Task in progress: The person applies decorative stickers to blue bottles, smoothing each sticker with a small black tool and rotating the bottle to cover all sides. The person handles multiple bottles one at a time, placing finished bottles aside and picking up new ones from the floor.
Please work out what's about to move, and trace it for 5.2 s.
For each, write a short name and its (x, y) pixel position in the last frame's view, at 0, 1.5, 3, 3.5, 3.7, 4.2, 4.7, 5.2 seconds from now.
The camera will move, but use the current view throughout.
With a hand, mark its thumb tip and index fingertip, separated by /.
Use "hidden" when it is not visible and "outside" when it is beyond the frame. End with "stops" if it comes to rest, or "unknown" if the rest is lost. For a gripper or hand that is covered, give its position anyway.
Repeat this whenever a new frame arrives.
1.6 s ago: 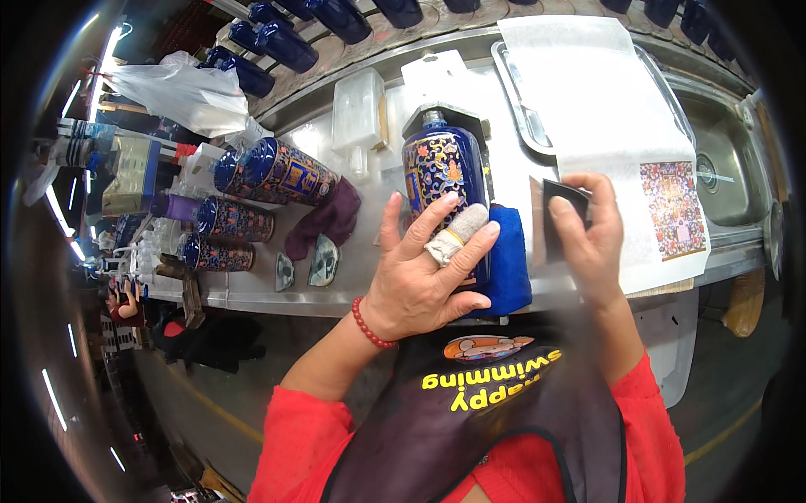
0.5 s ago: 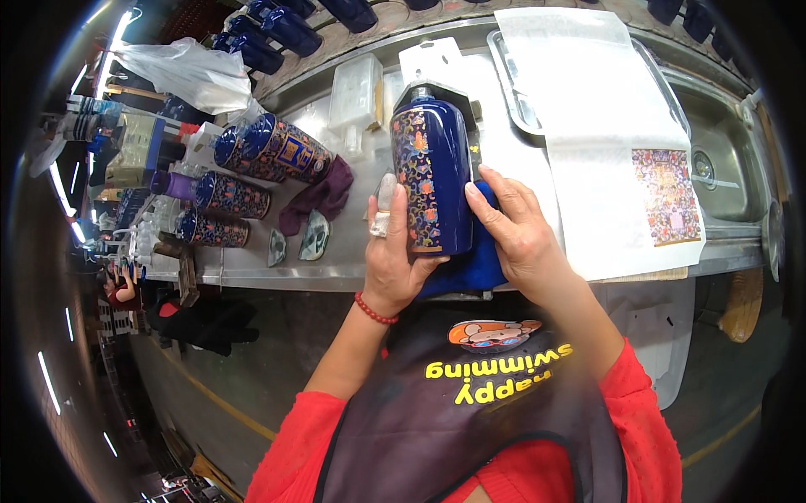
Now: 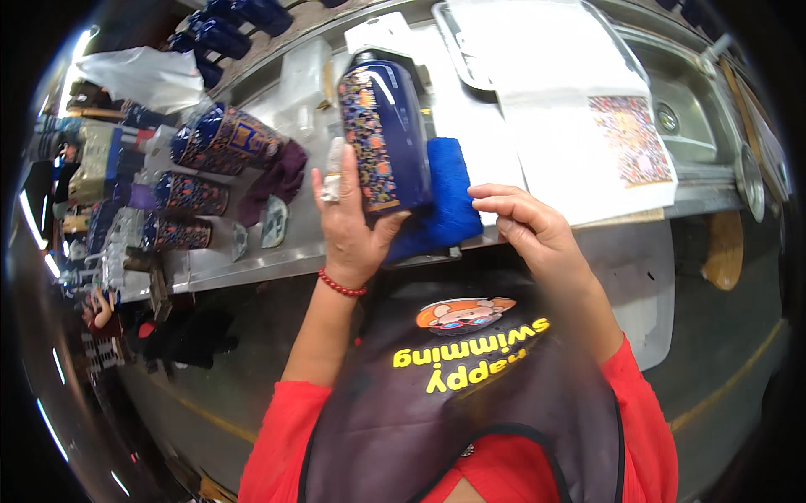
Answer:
small black squeegee with white edge: hidden (666, 120) (437, 95) (468, 135) (419, 140) (399, 202) (379, 141) (408, 50)
left hand: (413, 213)/(344, 148) (449, 220)/(426, 167) (403, 225)/(350, 144) (422, 217)/(351, 144) (422, 215)/(354, 142) (430, 212)/(353, 143) (433, 216)/(352, 146) (433, 221)/(352, 145)
right hand: (501, 223)/(477, 209) (669, 100)/(667, 93) (424, 78)/(429, 66) (455, 119)/(463, 109) (453, 156)/(442, 144) (416, 188)/(401, 181) (392, 141)/(377, 141) (405, 98)/(396, 86)

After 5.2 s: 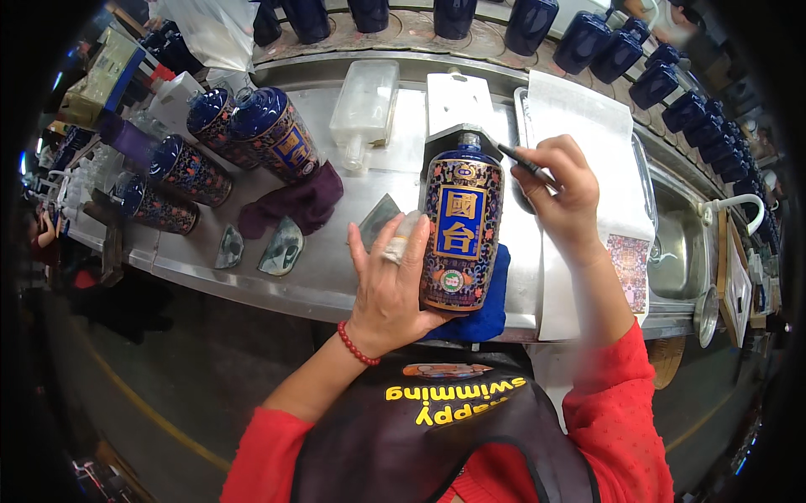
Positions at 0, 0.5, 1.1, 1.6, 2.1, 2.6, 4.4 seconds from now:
small black squeegee with white edge: (525, 163) (466, 301) (534, 169) (496, 213) (484, 275) (514, 281) (498, 282)
left hand: (463, 312)/(423, 221) (462, 308)/(433, 222) (452, 312)/(423, 223) (453, 312)/(415, 219) (451, 305)/(428, 216) (452, 311)/(409, 213) (450, 323)/(454, 277)
right hand: (499, 205)/(499, 192) (475, 301)/(476, 286) (534, 146)/(535, 148) (502, 199)/(504, 175) (489, 260)/(496, 239) (522, 262)/(520, 247) (507, 264)/(504, 249)

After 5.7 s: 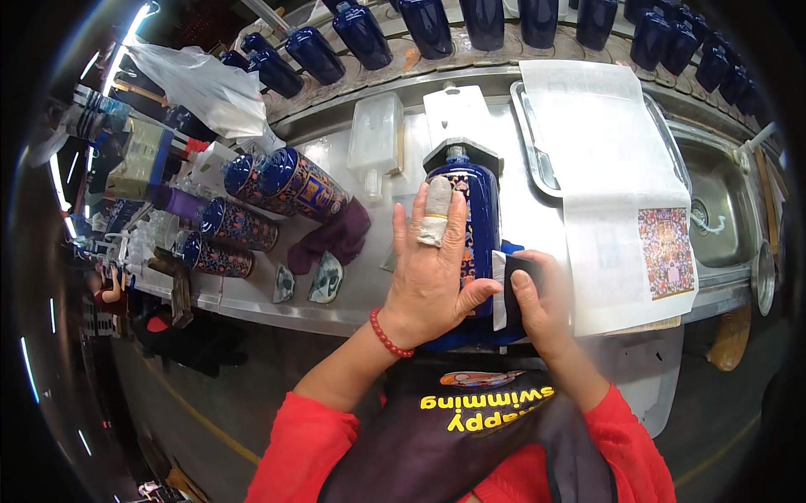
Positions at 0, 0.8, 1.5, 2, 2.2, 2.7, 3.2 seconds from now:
small black squeegee with white edge: (513, 290) (531, 270) (539, 262) hidden hidden hidden hidden
left hand: (504, 293)/(457, 194) (468, 311)/(441, 226) (492, 312)/(486, 253) (472, 320)/(422, 247) (470, 321)/(419, 247) unknown
right hand: (515, 272)/(514, 256) (525, 261)/(530, 243) (528, 262)/(537, 242) (671, 233)/(665, 209) (688, 219)/(687, 215) (679, 212)/(682, 213) (695, 221)/(699, 221)

